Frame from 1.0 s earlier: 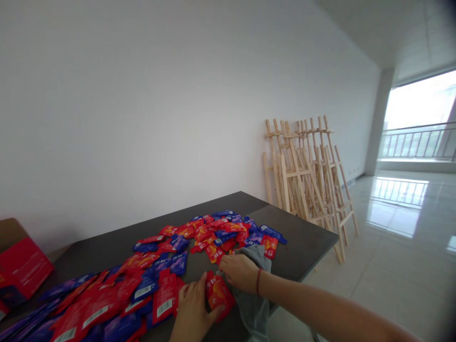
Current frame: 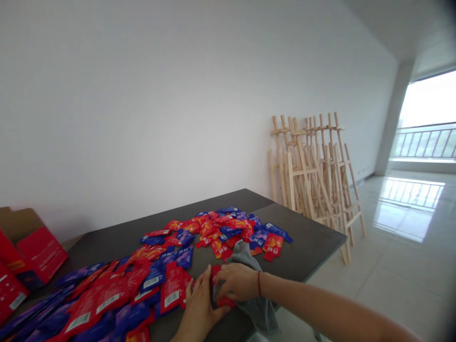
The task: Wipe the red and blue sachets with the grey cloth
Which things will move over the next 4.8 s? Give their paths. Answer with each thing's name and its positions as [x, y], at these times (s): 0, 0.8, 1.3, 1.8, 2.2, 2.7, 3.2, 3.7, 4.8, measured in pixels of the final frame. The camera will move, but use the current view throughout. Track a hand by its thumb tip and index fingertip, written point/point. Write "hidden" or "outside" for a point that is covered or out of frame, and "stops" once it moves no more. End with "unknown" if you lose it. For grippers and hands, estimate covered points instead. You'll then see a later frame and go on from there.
grey cloth: [254, 294] [266, 292] [249, 283] [253, 290] [246, 280] [253, 293] [258, 297] [265, 302] [250, 288]
right hand: [223, 298]/[216, 301] [240, 297]/[231, 299] [222, 269]/[220, 271] [224, 281]/[218, 283] [216, 267]/[216, 268] [220, 283]/[216, 285] [225, 284]/[222, 286] [234, 306]/[230, 307] [223, 266]/[222, 266]

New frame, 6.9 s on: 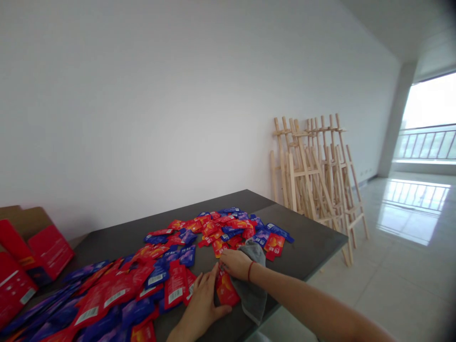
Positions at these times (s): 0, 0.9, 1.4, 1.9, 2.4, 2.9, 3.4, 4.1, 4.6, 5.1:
grey cloth: [252, 287] [265, 287] [266, 285] [265, 287] [265, 281] [263, 286] [264, 286] [259, 295] [253, 285] [253, 289]
red sachet: [226, 288] [219, 279] [181, 283] [103, 293] stops
red sachet: [219, 247] [219, 247] [219, 247] [219, 247] [218, 246] [221, 276] [225, 286] stops
left hand: [224, 307]/[220, 266] [209, 310]/[228, 285] unknown
right hand: [223, 267]/[222, 267] [241, 267]/[238, 266] [241, 267]/[238, 267] [240, 268]/[237, 267] [240, 267]/[237, 266] [242, 259]/[238, 258] [240, 267]/[237, 266] [231, 274]/[229, 273] [226, 267]/[224, 268] [222, 272]/[220, 270]

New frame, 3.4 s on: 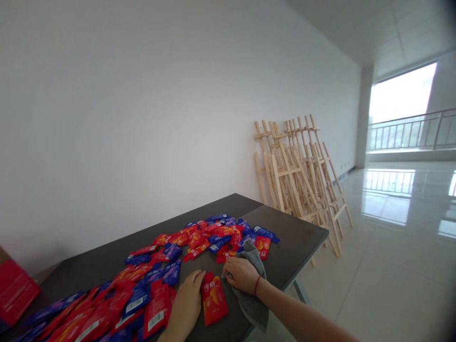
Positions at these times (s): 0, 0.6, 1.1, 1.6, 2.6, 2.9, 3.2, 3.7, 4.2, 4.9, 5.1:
grey cloth: [253, 293] [249, 302] [243, 293] [242, 297] [243, 295] [250, 300] [248, 301] [260, 301] [248, 302] [252, 299] [260, 297]
left hand: [197, 291]/[206, 273] [212, 311]/[204, 279] [217, 318]/[202, 275] [217, 317]/[203, 273] [218, 317]/[203, 273] [217, 318]/[203, 273] [217, 317]/[203, 274] [217, 318]/[204, 273] [217, 319]/[204, 274] [217, 317]/[205, 274] [219, 321]/[212, 285]
right hand: [228, 276]/[225, 275] [219, 284]/[217, 284] [214, 278]/[213, 279] [210, 284]/[208, 282] [212, 278]/[212, 277] [215, 294]/[212, 301] [214, 298]/[210, 304] [231, 306]/[227, 310] [216, 290]/[213, 291] [219, 291]/[214, 294] [230, 291]/[226, 293]

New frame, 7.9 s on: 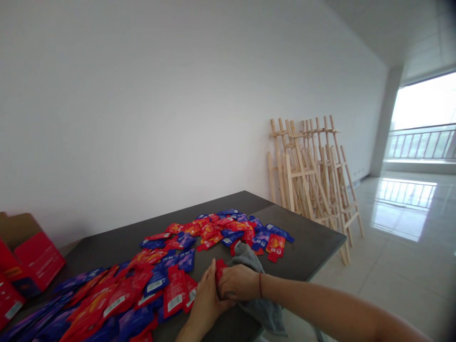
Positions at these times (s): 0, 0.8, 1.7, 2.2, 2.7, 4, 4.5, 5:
grey cloth: [259, 296] hidden [263, 294] [262, 289] [262, 290] hidden [258, 256] [258, 256]
red sachet: [222, 278] [224, 285] [223, 279] [231, 280] [189, 274] hidden hidden hidden
pile of red and blue sachets: [229, 232] [229, 232] [229, 232] [229, 232] [229, 232] hidden [225, 241] [227, 240]
left hand: [229, 303]/[214, 261] [228, 300]/[212, 260] [227, 303]/[219, 264] [237, 292]/[230, 266] [194, 299]/[203, 275] unknown

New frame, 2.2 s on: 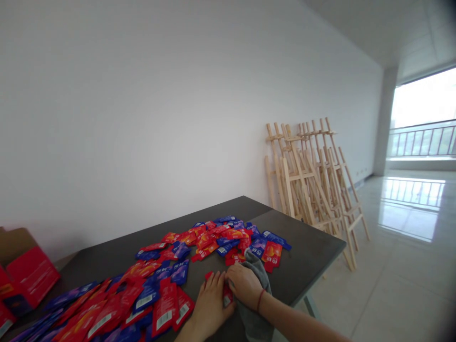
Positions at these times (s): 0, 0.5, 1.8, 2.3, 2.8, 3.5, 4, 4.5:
grey cloth: [256, 302] [256, 303] hidden [252, 267] stops
red sachet: [225, 293] [182, 287] hidden hidden hidden hidden hidden hidden
pile of red and blue sachets: [225, 239] [225, 239] hidden [223, 248] [225, 246] [221, 252] [230, 252] [228, 255]
left hand: [231, 306]/[225, 277] [186, 314]/[197, 287] unknown

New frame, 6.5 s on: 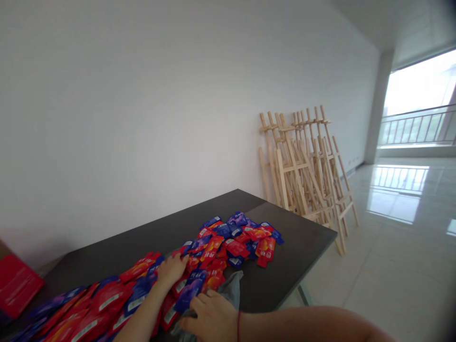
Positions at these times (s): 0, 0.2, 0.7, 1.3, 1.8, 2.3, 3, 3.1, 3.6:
grey cloth: [221, 302] [231, 301] [238, 299] [235, 296] [232, 277] [232, 305] [236, 321] [235, 320] [231, 311]
pile of red and blue sachets: [222, 252] [225, 246] [227, 244] [231, 242] [227, 244] stops
red sachet: hidden hidden [209, 294] [209, 305] [209, 316] [197, 323] [202, 316] stops
left hand: [187, 256]/[183, 253] [200, 256]/[191, 254] unknown
right hand: outside/[184, 323] [219, 315]/[209, 299] [228, 293]/[216, 278] [225, 292]/[215, 278] [225, 268]/[217, 254] [221, 301]/[210, 285] [216, 327]/[203, 315] [216, 319]/[204, 307] [209, 317]/[201, 310]

